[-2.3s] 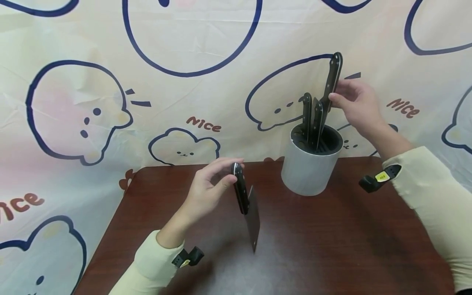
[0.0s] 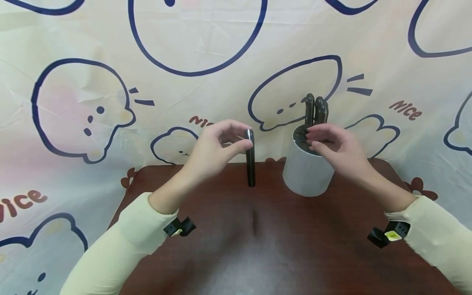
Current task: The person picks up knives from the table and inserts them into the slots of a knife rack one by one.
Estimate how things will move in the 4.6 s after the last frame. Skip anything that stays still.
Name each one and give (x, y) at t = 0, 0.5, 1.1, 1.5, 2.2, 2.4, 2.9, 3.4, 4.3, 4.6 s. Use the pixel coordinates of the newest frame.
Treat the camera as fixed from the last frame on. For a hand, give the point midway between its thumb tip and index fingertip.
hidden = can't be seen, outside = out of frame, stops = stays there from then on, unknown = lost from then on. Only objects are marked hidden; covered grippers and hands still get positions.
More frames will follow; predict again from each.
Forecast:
black-handled wide-blade cleaver: (251, 178) (266, 167) (282, 164) (284, 164) (302, 163) (313, 163) (335, 160) (356, 145) (377, 93) (365, 88)
left hand: (247, 138) (266, 126) (283, 123) (288, 122) (279, 118) (277, 124) (283, 133) (291, 138) stops
right hand: (305, 136) (285, 146) (281, 149) (282, 151) (301, 149) (314, 148) (340, 143) (364, 127) (388, 67) (372, 63)

